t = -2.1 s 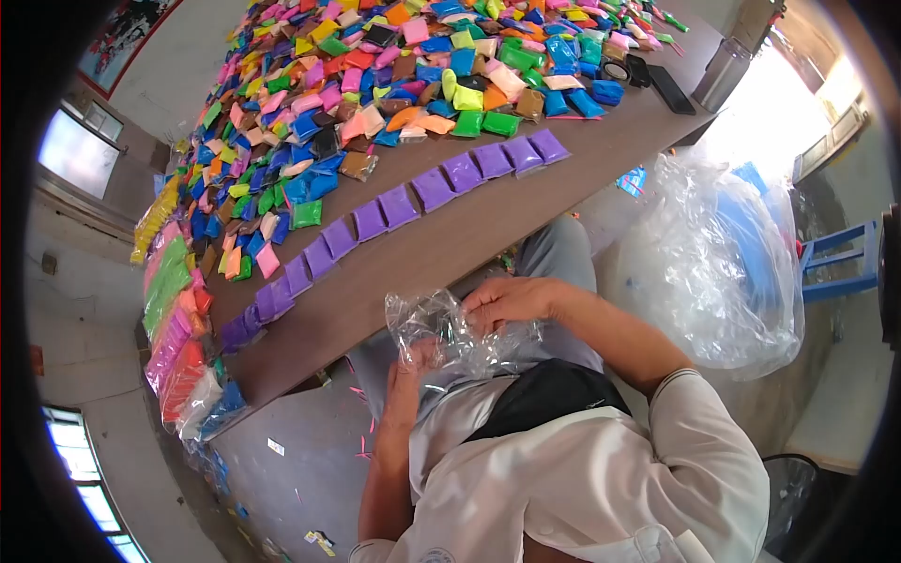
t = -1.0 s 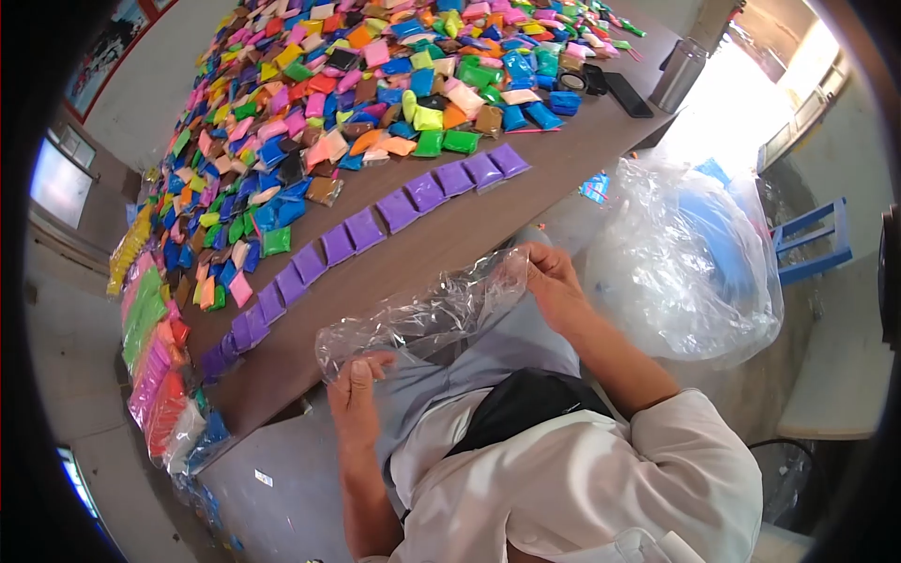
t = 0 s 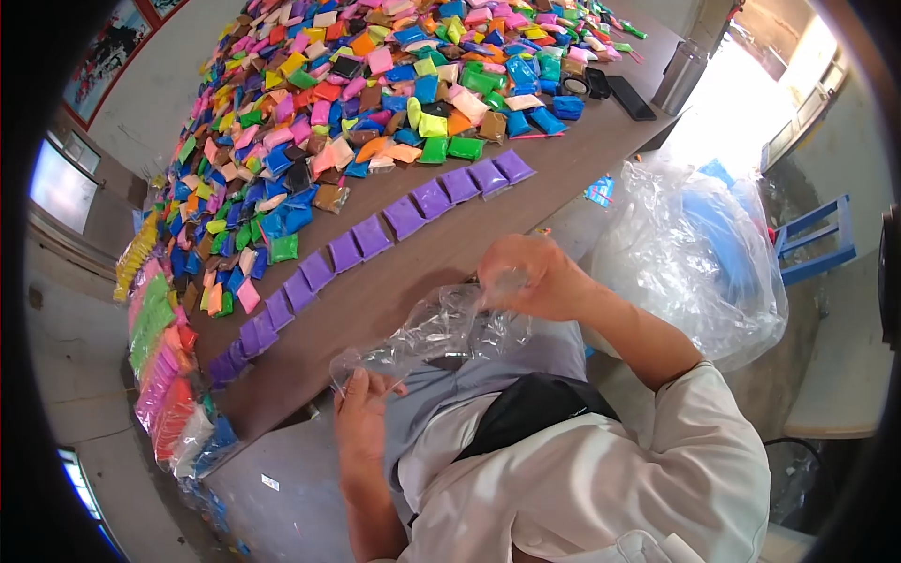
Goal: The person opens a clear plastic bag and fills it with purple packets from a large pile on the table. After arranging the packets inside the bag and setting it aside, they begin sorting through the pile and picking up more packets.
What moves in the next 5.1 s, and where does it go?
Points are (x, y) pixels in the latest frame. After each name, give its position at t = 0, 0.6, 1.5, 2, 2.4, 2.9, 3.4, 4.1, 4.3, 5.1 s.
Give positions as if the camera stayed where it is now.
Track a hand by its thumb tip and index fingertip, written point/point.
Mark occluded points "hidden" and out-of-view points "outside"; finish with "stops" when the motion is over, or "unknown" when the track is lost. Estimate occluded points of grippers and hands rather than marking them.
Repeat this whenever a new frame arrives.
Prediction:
clear plastic bag: (436, 328) (462, 317) (442, 357) (435, 338) (446, 331) (430, 368) (413, 362) (422, 358) (420, 356) (454, 315)
left hand: (354, 370)/(379, 385) (344, 375)/(368, 386) (385, 379)/(370, 353) (373, 371)/(384, 364) (359, 361)/(378, 382) (366, 370)/(388, 366) (347, 365)/(374, 369) (361, 343)/(381, 349) (346, 343)/(370, 361) (363, 352)/(378, 360)
right hand: (486, 307)/(477, 275) (492, 270)/(497, 271) (475, 301)/(465, 310) (484, 291)/(483, 286) (512, 265)/(529, 220) (481, 362)/(492, 334) (457, 355)/(465, 345) (474, 360)/(475, 351) (464, 349)/(461, 345) (452, 384)/(437, 374)

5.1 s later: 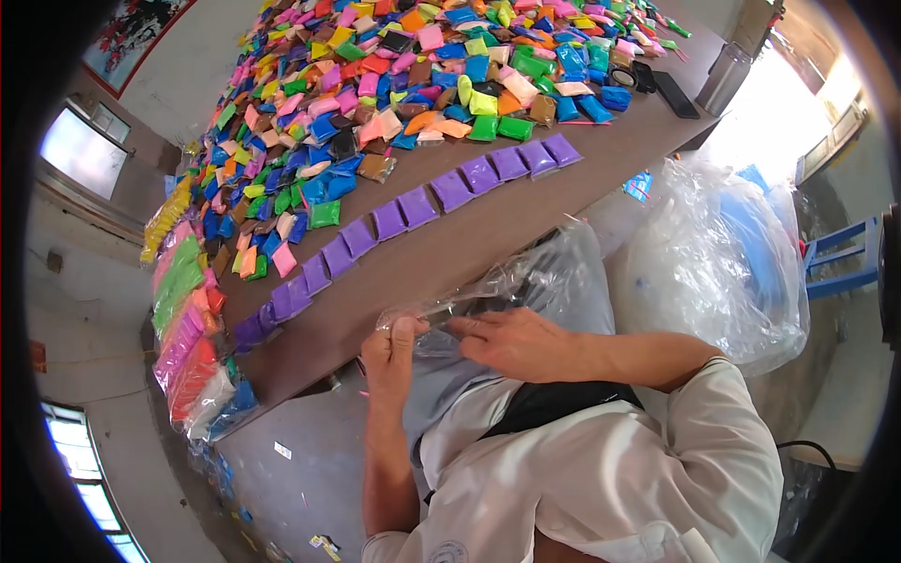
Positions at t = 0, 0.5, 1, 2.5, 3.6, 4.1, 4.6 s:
clear plastic bag: (500, 289) (479, 291) (457, 287) (459, 329) (479, 319) (467, 338) (457, 342)
left hand: (406, 318)/(419, 329) (392, 309)/(396, 299) (388, 311)/(397, 307) (373, 330)/(392, 336) (402, 323)/(418, 355) (376, 342)/(395, 366) (351, 359)/(371, 386)
right hand: (491, 358)/(477, 346) (453, 372)/(433, 348) (494, 338)/(482, 306) (480, 287)/(477, 271) (483, 263)/(485, 283) (522, 291)/(522, 294) (524, 253)/(518, 258)

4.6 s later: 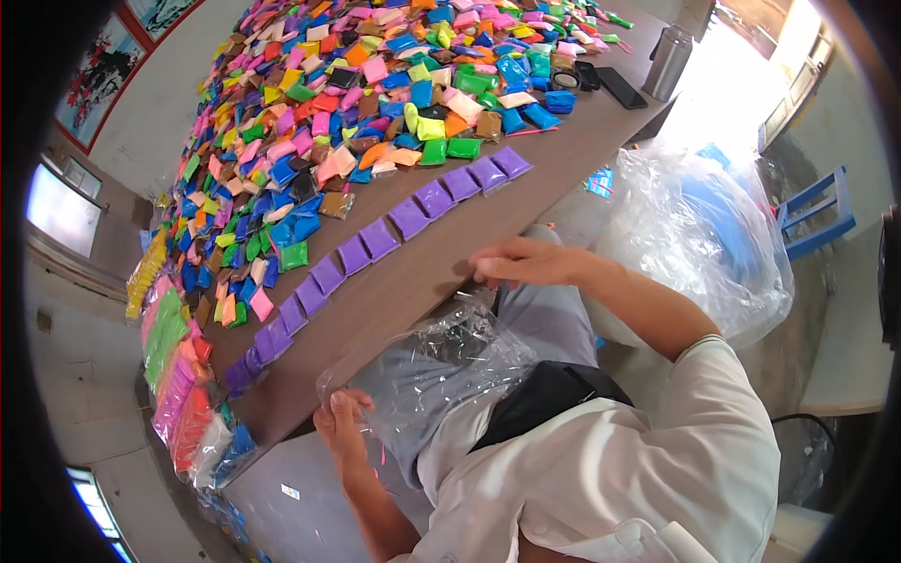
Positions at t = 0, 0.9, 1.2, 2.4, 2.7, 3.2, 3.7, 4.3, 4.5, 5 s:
clear plastic bag: (429, 363) (457, 334) (460, 338) (436, 325) (439, 322) (446, 309) (434, 311) (437, 342) (440, 337) (413, 291)
left hand: (332, 391)/(356, 415) (358, 379)/(382, 396) (358, 372)/(379, 388) (344, 373)/(364, 397) (353, 374)/(365, 396) (352, 375)/(366, 399) (346, 372)/(363, 397) (359, 369)/(378, 389) (368, 356)/(387, 377) (343, 344)/(361, 351)
right hand: (480, 269)/(478, 274) (504, 238)/(500, 246) (521, 235)/(514, 249) (494, 261)/(489, 248) (485, 258)/(490, 241) (507, 217)/(505, 227) (513, 267)/(510, 238) (510, 371)/(494, 349) (484, 391)/(469, 371) (435, 367)/(424, 355)

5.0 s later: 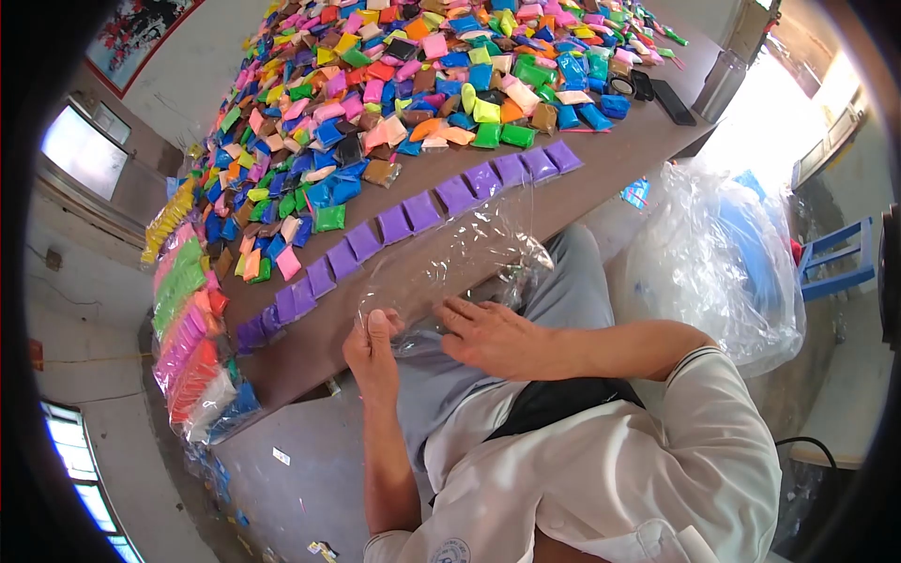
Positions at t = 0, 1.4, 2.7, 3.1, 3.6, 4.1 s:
clear plastic bag: (458, 267) (441, 291) (424, 271) stops
left hand: (377, 312)/(394, 321) (342, 311)/(350, 307) (352, 318)/(359, 317) stops
right hand: (469, 348)/(459, 334) (381, 347)/(366, 326) (528, 310)/(522, 303) (569, 169)/(550, 146) (543, 177)/(531, 145) (551, 164)/(548, 144)

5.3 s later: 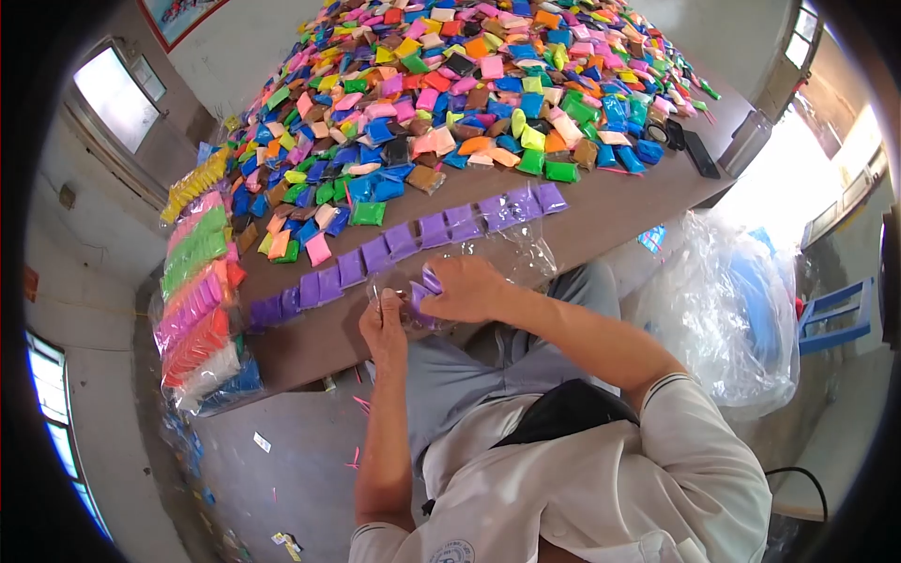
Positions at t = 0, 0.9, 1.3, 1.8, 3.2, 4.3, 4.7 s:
clear plastic bag: (479, 253) (447, 278) (464, 276) stops
pair of purple packets: (424, 296) (460, 268) (455, 290) (454, 295) (413, 304) (414, 319) (418, 313)
left hand: (385, 291)/(401, 300) (386, 308)/(404, 319) (391, 308)/(407, 313) (392, 306)/(407, 312) (386, 297)/(405, 301) stops
right hand: (427, 300)/(434, 272) (467, 261)/(478, 250) (459, 284)/(464, 257) (455, 312)/(463, 279) (415, 318)/(423, 284) (424, 338)/(421, 305) (421, 328)/(432, 309)

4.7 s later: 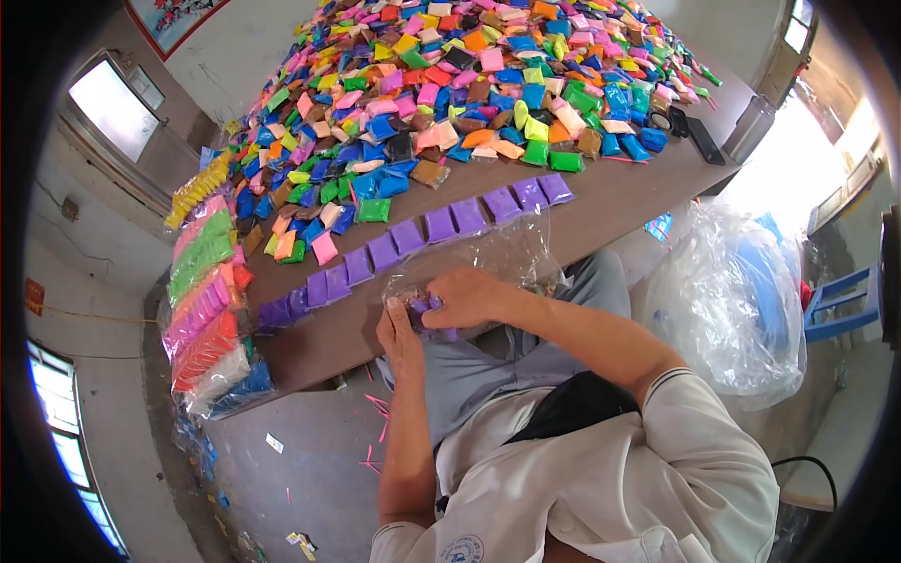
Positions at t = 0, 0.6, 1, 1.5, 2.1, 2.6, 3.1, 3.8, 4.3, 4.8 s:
clear plastic bag: (476, 265) (479, 270) (478, 267) (484, 284) (487, 276) (487, 281) (484, 279) (483, 264) (473, 259) (481, 271)
pair of purple packets: (427, 308) (424, 320) (412, 321) (425, 321) (426, 320) (425, 321) (424, 322) (425, 321) (423, 314) (425, 322)
pair of purple packets: (542, 193) (542, 193) (542, 193) (542, 193) (540, 193) (528, 198) (550, 164) (446, 288) (455, 282) (452, 312)
left hand: (392, 299)/(414, 298) (399, 301)/(414, 299) (413, 304)/(415, 303) (423, 304)/(416, 302) (423, 305)/(419, 303) (424, 307)/(420, 304) (424, 308)/(420, 304) (422, 304)/(418, 303) (402, 295)/(408, 298) (403, 303)/(413, 300)
right hand: (430, 324)/(441, 304) (442, 339)/(422, 305) (436, 332)/(438, 309) (517, 213)/(517, 203) (564, 201)/(556, 175) (540, 214)/(524, 183) (552, 179)/(547, 156) (452, 306)/(461, 281) (456, 291)/(458, 258) (462, 336)/(459, 298)

